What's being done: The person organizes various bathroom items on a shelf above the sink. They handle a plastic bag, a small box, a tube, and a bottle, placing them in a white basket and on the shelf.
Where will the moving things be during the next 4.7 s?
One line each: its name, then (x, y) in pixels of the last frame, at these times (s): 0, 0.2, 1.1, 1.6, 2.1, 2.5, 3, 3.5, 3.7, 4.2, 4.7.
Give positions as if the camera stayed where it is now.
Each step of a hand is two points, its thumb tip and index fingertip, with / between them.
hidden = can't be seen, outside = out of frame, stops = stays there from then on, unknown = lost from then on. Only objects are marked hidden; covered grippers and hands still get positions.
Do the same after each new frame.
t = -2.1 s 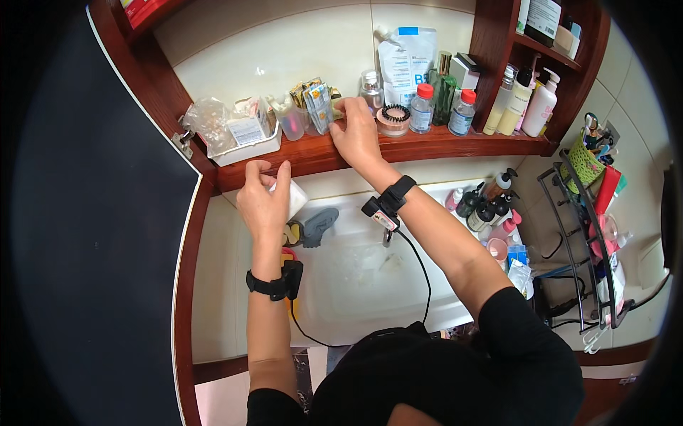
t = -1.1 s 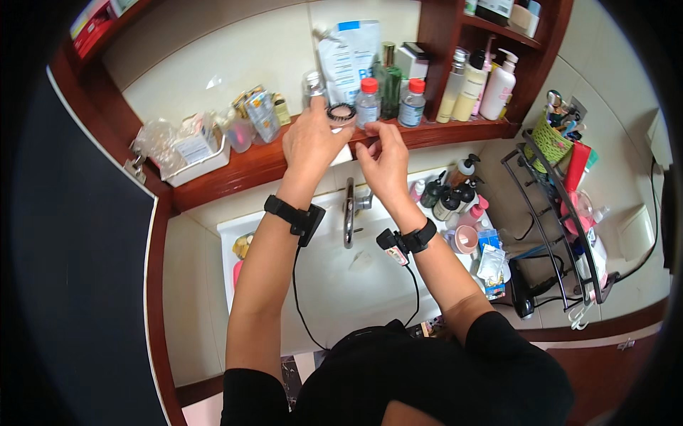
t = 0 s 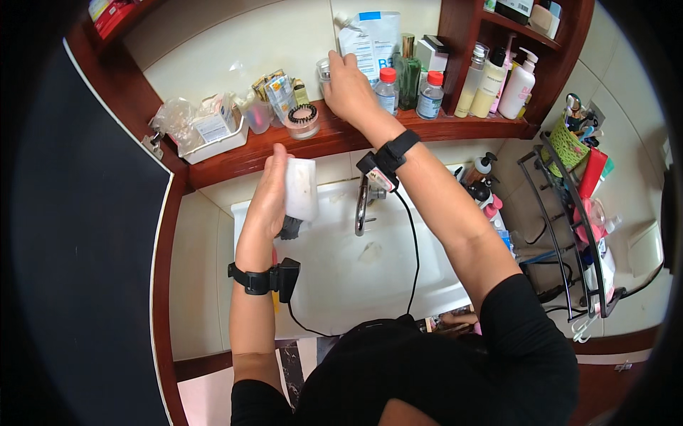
white sponge: (301, 189) (299, 181) (324, 120) (334, 97) (356, 105) (358, 114) (357, 144) (329, 141) (350, 139) (345, 142) (321, 181)
round pink jar with black hair tie: (302, 119) (302, 119) (302, 119) (302, 119) (302, 119) (302, 119) (302, 119) (322, 112) (328, 109) (310, 108) (312, 108)
silver bottle with clear cap: (324, 75) (322, 76) (422, 128) (427, 153) (414, 157) (431, 164) (424, 151) (405, 147) (401, 139) (374, 105) (337, 84)
left hand: (282, 145)/(296, 157) (307, 169)/(296, 155) (337, 89)/(334, 88) (324, 101)/(325, 96) (347, 109)/(351, 102) (351, 114)/(356, 109) (345, 148)/(344, 135) (329, 146)/(323, 131) (348, 147)/(343, 131) (341, 143)/(338, 132) (318, 184)/(314, 171)
right hand: (328, 82)/(334, 61) (322, 85)/(333, 67) (412, 128)/(433, 110) (418, 157)/(436, 133) (406, 162)/(423, 138) (422, 168)/(438, 147) (416, 154)/(429, 134) (399, 148)/(412, 126) (392, 140)/(406, 122) (364, 104)/(384, 92) (332, 90)/(347, 71)

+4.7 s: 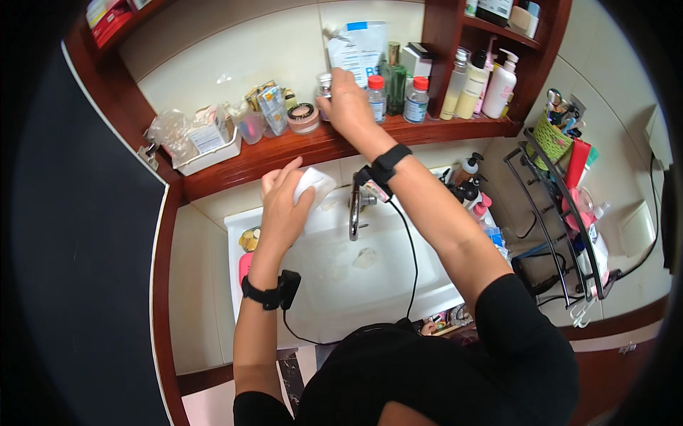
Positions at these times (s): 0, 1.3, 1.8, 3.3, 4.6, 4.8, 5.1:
white sponge: (314, 189) (287, 235) (287, 242) (279, 142) (431, 149) (389, 145) (377, 147)
silver bottle with clear cap: (326, 94) (320, 79) stops
small clear bottle with red cap: (416, 100) (416, 100) (384, 109) (379, 96) stops
green glass bottle with gold cap: (395, 82) (395, 82) (395, 82) (444, 135) (478, 200) (470, 226) (472, 233)
white and blue B5 spout pouch: (357, 53) (357, 53) (357, 53) (357, 53) (455, 177) (459, 189) (462, 198)
left hand: (311, 191)/(307, 179) (281, 235)/(280, 215) (280, 242)/(278, 227) (274, 89)/(291, 102) (451, 132)/(454, 124) (406, 131)/(396, 114) (371, 136)/(361, 115)
right hand: (321, 99)/(335, 80) (365, 110)/(379, 97) (374, 117)/(392, 101) (458, 115)/(457, 111) (463, 174)/(476, 176) (462, 196)/(477, 206) (467, 207)/(481, 220)

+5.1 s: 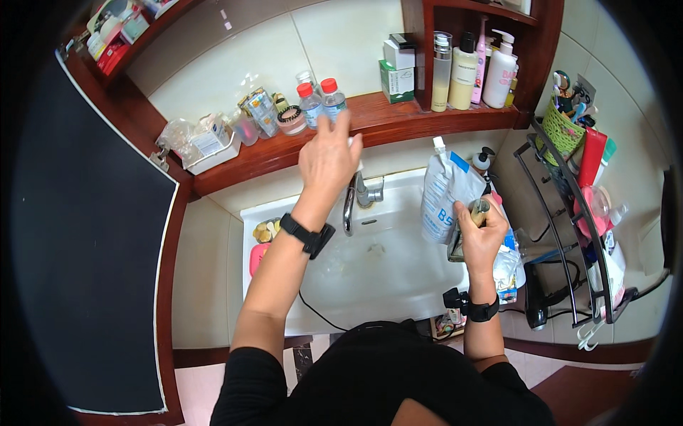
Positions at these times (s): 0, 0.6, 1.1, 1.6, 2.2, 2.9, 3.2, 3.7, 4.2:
white sponge: (358, 143) (337, 148) (282, 157) (348, 145) (370, 93) (371, 94) (381, 115) (370, 46) outside
small clear bottle with red cap: (334, 101) (314, 112) (252, 128) stops
white and blue B5 spout pouch: (448, 196) (448, 197) (438, 200) (439, 204) (448, 204) (445, 199) (443, 197) (443, 201) (456, 208)
left hand: (358, 133)/(348, 112) (323, 119)/(307, 96) (284, 135)/(269, 113) (365, 106)/(342, 96) (358, 94)/(362, 91) (357, 93)/(358, 94) (362, 109)/(374, 105) (357, 47)/(361, 45) outside
right hand: (459, 205)/(475, 220) (458, 208)/(475, 225) (448, 210)/(466, 226) (449, 214)/(467, 230) (456, 218)/(474, 232) (454, 213)/(474, 225) (453, 212)/(472, 224) (452, 214)/(469, 226) (464, 224)/(481, 237)

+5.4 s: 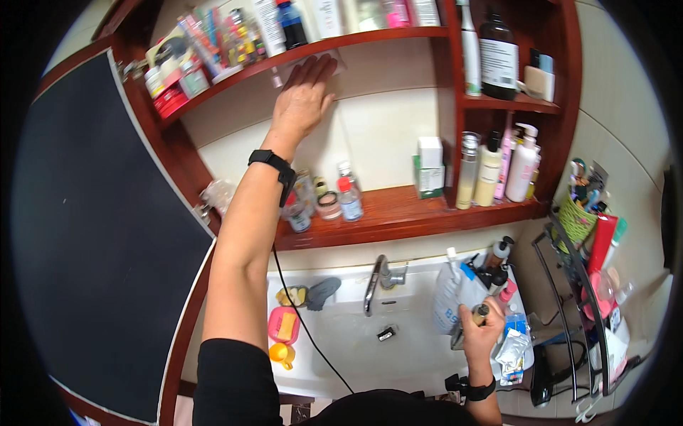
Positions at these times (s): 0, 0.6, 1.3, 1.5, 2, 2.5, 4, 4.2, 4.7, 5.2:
white sponge: (331, 62) (191, 124) (310, 119) (370, 99) (425, 117) (404, 188) (389, 198) stops
green glass bottle with gold cap: (466, 329) (468, 332) (471, 328) (477, 332) (493, 350) (494, 358) (468, 333) (455, 328) (456, 339) (454, 344)
white and blue B5 spout pouch: (457, 296) (456, 298) (465, 296) (472, 299) (491, 316) (491, 325) (458, 297) (440, 293) (443, 303) (441, 307)
tall white carton: (429, 151) (429, 151) (429, 151) (429, 151) (429, 151) (429, 151) (389, 259) (361, 274) (260, 239) (244, 184)
left hand: (332, 93)/(333, 61) (207, 129)/(203, 135) (346, 125)/(317, 104) (401, 107)/(394, 79) (399, 114)/(420, 110) (407, 177)/(398, 156) (390, 271)/(383, 247) (362, 284)/(355, 262) (265, 245)/(246, 234) (247, 182)/(227, 175)
right hand: (462, 308)/(479, 322) (466, 309)/(481, 322) (471, 307)/(487, 321) (476, 312)/(491, 325) (491, 332)/(501, 344) (492, 338)/(504, 353) (464, 311)/(481, 325) (448, 305)/(466, 317) (453, 312)/(469, 328) (453, 319)/(469, 334)

